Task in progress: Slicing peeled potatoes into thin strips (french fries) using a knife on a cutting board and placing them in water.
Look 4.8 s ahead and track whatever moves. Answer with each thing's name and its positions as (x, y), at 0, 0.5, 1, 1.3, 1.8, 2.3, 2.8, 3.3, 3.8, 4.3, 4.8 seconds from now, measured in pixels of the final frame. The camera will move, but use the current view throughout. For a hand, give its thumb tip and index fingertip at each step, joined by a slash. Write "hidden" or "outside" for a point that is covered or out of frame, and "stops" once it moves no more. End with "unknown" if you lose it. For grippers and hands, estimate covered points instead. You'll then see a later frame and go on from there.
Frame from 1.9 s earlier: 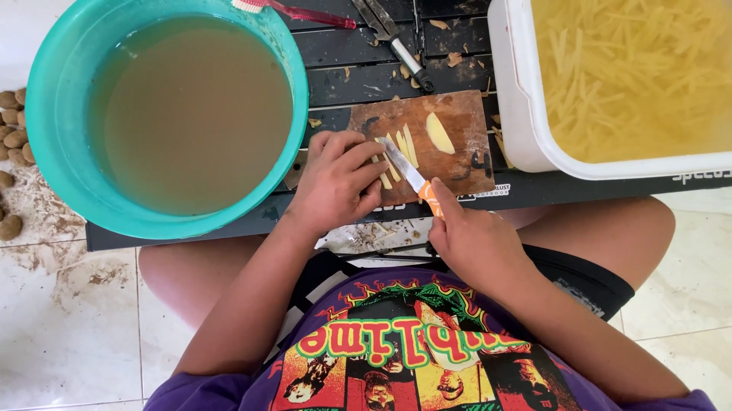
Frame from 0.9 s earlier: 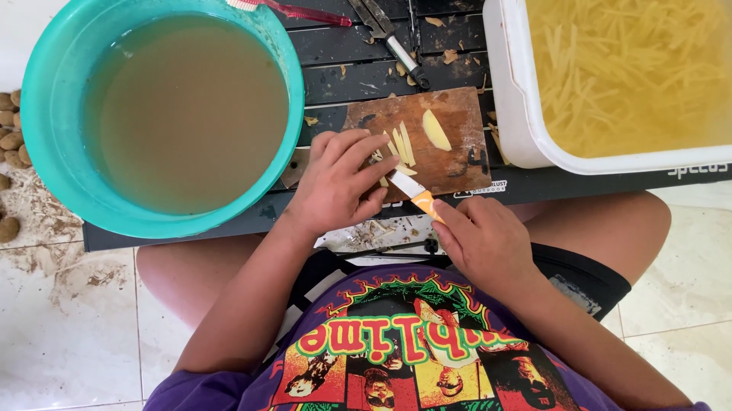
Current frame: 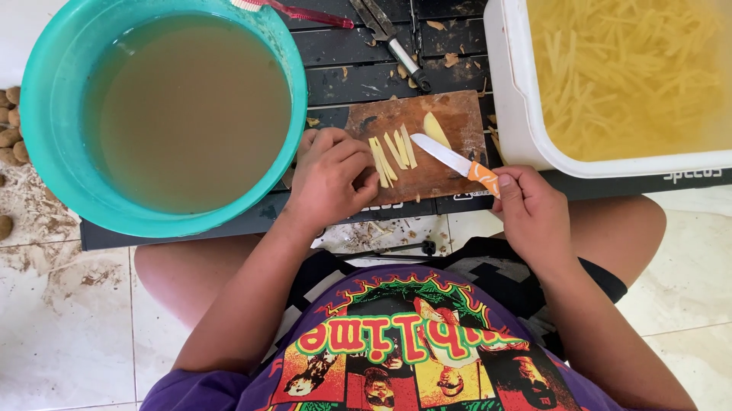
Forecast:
orange-handled knife: (470, 170) (445, 172) (452, 184) (518, 186) (691, 63) (662, 118) (495, 179) (443, 183) (426, 156) (418, 162) (438, 195)
bunch of potato strips: (391, 154) (398, 155) (402, 163) (456, 146) hidden hidden hidden hidden hidden hidden hidden
half-moon potato slice, whole or in strips: (436, 130) (436, 130) (436, 130) (436, 130) (441, 137) (415, 163) (398, 168) (403, 156) stops
left hand: (373, 169)/(367, 170) (381, 165)/(379, 158) (361, 154)/(374, 147) (380, 159)/(393, 141) (426, 131)/(437, 130) (413, 167)/(418, 161) (389, 162)/(394, 165) (396, 165)/(391, 154) stops
right hand: (506, 176)/(493, 173) (478, 166)/(465, 168) (472, 193)/(474, 179) (547, 202)/(544, 187) (708, 97)/(725, 73) (683, 179)/(681, 156) (524, 202)/(539, 173) (452, 209)/(453, 187) (427, 173)/(426, 154) (422, 179)/(421, 168) (445, 219)/(445, 206)

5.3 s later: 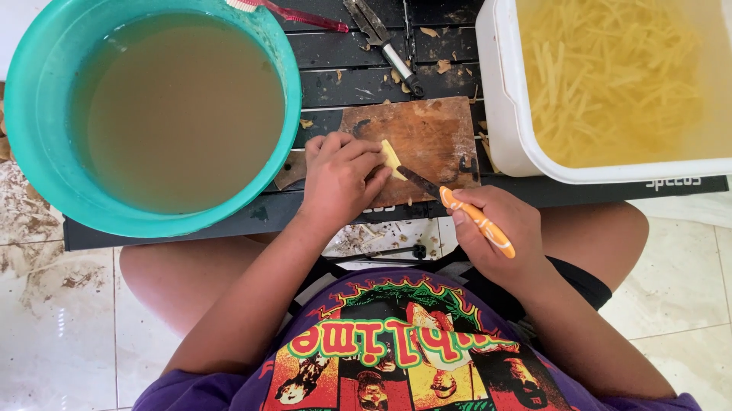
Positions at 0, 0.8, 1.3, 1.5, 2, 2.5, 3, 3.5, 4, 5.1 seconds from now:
orange-handled knife: (444, 196) (411, 171) (414, 189) (429, 209) (446, 194) (443, 185) (433, 184) (407, 186) (430, 219) (445, 188)
right hand: (457, 212)/(454, 195) (412, 188)/(413, 170) (415, 214)/(417, 200) (433, 236)/(433, 221) (457, 210)/(456, 192) (448, 209)/(450, 188) (439, 210)/(440, 185) (407, 214)/(408, 197) (434, 249)/(431, 233) (449, 214)/(451, 192)

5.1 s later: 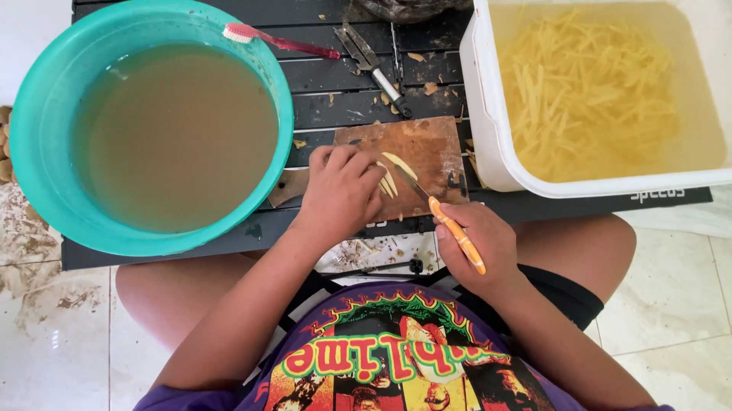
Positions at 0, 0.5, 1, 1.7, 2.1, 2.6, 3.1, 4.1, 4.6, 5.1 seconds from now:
orange-handled knife: (433, 204) (417, 199) (422, 208) (449, 208) (430, 181) (431, 185) (457, 217) (430, 212) (453, 191) (453, 191)
left hand: (375, 186)/(379, 176) (377, 186)/(382, 173) (377, 186)/(382, 172) (387, 190)/(391, 166) (388, 192)/(394, 168) (386, 193)/(393, 168) (384, 192)/(393, 167) (375, 195)/(370, 172) (378, 192)/(374, 180) (384, 185)/(384, 168)
right hand: (438, 229)/(440, 207) (423, 224)/(422, 200) (428, 233)/(423, 212) (457, 231)/(453, 211) (435, 202)/(434, 181) (437, 208)/(435, 194) (466, 241)/(460, 226) (439, 237)/(433, 215) (466, 206)/(464, 188) (477, 195)/(469, 182)

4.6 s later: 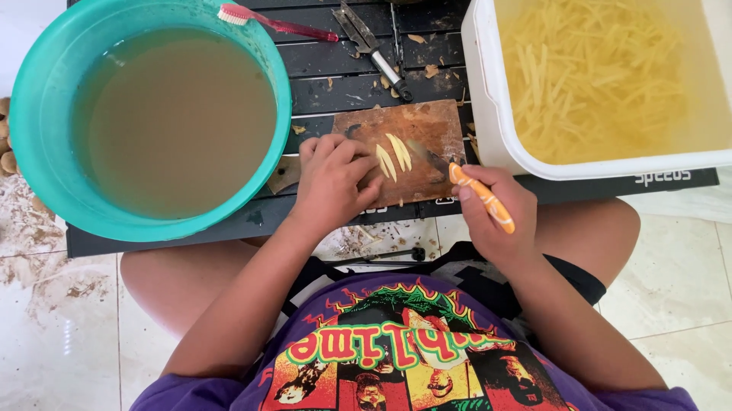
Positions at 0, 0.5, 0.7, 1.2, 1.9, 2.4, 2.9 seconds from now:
orange-handled knife: (454, 174) (455, 175) (451, 174) (448, 174) (452, 178) (453, 176) (489, 207)
half-moon potato slice, whole or in strips: (392, 156) (393, 158) (393, 157) (391, 155) (395, 157) (401, 156) (418, 180)
left hand: (378, 176)/(374, 164) (384, 169)/(384, 152) (386, 166)/(389, 151) (384, 166)/(378, 152) (381, 177)/(378, 160) (386, 176)/(389, 153) (372, 159)/(372, 145)
right hand: (466, 189)/(465, 171) (479, 179)/(470, 165) (476, 178)/(468, 165) (476, 180)/(467, 166) (478, 182)/(469, 169) (480, 183)/(470, 169) (534, 218)/(510, 201)

